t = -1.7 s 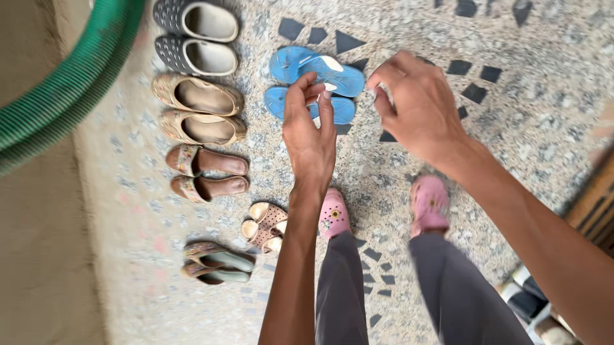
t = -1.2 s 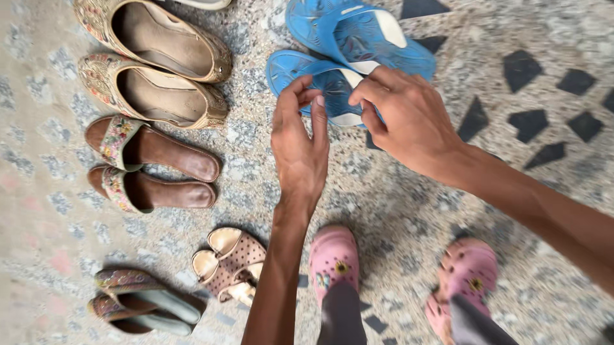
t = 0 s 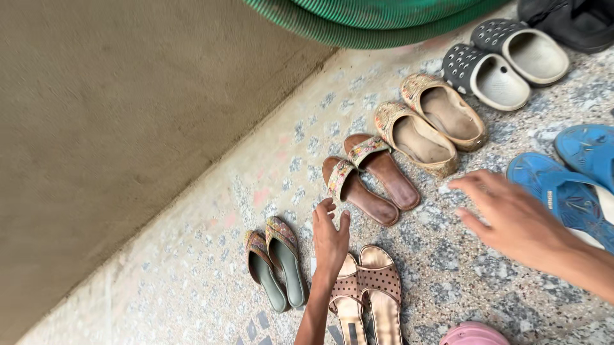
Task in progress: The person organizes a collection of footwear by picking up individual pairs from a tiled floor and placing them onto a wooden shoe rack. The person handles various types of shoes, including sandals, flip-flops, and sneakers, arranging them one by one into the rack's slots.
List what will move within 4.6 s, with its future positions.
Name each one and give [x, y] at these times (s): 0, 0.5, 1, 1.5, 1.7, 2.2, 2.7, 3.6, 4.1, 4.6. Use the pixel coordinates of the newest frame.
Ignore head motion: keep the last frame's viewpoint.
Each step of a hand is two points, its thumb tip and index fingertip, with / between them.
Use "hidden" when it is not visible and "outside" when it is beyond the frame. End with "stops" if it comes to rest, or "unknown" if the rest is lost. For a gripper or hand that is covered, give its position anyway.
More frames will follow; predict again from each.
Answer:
brown sandal with floral strap: [382, 171] [379, 166] [386, 170] [546, 79] outside hidden hidden hidden hidden hidden
left hand: [346, 212]/[329, 200] [388, 198]/[375, 193] [397, 187]/[397, 189] [549, 140]/[532, 124] outside unknown
right hand: [459, 212]/[451, 182] [404, 208]/[415, 185] [406, 193]/[408, 188] [559, 174]/[563, 155] outside unknown

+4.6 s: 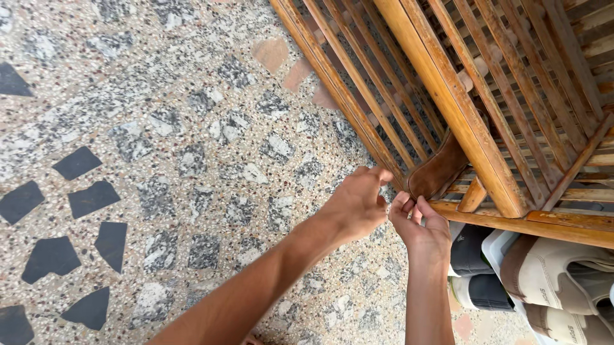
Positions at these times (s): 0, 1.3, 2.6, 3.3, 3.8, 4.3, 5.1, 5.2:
brown sandal with floral strap: outside outside outside outside outside outside [69, 226] [131, 191]
left hand: [373, 210]/[388, 182] outside outside outside outside outside outside [4, 262]/outside
right hand: [420, 199]/[419, 201] [64, 288]/[59, 273] outside outside outside outside [150, 303]/[155, 263] [196, 271]/[204, 234]

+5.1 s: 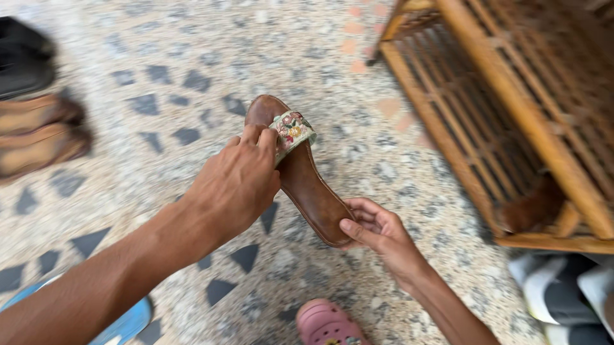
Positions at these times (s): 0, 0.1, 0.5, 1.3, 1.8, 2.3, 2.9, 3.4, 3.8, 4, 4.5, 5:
brown sandal with floral strap: [302, 174] [335, 162] [461, 156] [515, 170] [514, 166] [509, 169] stops
left hand: [270, 175]/[265, 148] [305, 172]/[303, 145] [355, 178]/[368, 157] [361, 185]/[365, 167] [360, 186]/[364, 171] [351, 180]/[358, 165] [291, 199]/[294, 172] [153, 255]/[152, 215] outside outside outside outside
right hand: [343, 222]/[336, 208] [366, 214]/[360, 202] [449, 198]/[448, 194] [509, 189]/[507, 186] [495, 195]/[518, 190] [497, 200]/[508, 199] [423, 199]/[434, 192] [243, 232]/[248, 219] [88, 331]/[86, 315] outside outside outside

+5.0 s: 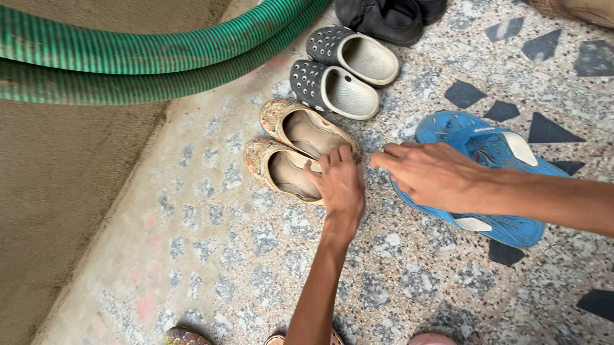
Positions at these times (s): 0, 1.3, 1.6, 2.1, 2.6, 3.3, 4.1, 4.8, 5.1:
beige embroidered flat shoe: [310, 132] outside outside hidden hidden hidden hidden hidden hidden
left hand: [360, 168]/[350, 152] outside outside outside unknown
right hand: [404, 178]/[379, 162] outside outside outside unknown

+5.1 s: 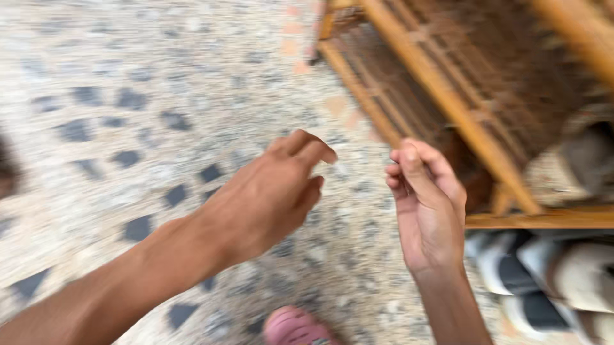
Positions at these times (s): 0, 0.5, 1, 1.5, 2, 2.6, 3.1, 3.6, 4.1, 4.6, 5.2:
beige embroidered flat shoe: outside outside outside outside outside outside outside [308, 130] [517, 91] [543, 90] [544, 93]
left hand: [320, 183]/[331, 158] outside outside outside outside outside [67, 344]/[55, 324] [281, 247]/[302, 227] [466, 169]/[493, 140] [476, 161]/[535, 107] [490, 178]/[532, 111]
right hand: [412, 158]/[407, 148] [62, 300]/[63, 289] outside outside outside outside [82, 331]/[44, 285] [309, 238]/[308, 208] [476, 174]/[494, 148] [511, 151]/[530, 136] [510, 165]/[543, 142]

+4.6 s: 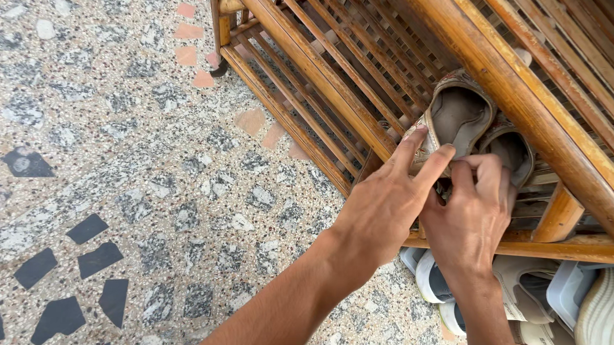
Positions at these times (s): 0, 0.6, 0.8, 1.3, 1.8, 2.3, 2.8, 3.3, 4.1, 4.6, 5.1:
left hand: [395, 202]/[448, 142] [411, 221]/[446, 145] [413, 218]/[447, 133] [416, 225]/[452, 150] [289, 212]/[359, 182] outside unknown
right hand: [432, 181]/[448, 166] [433, 195]/[461, 171] [433, 214]/[479, 173] [456, 220]/[469, 172] [439, 228]/[461, 166] [87, 289]/[72, 272] outside outside outside outside outside

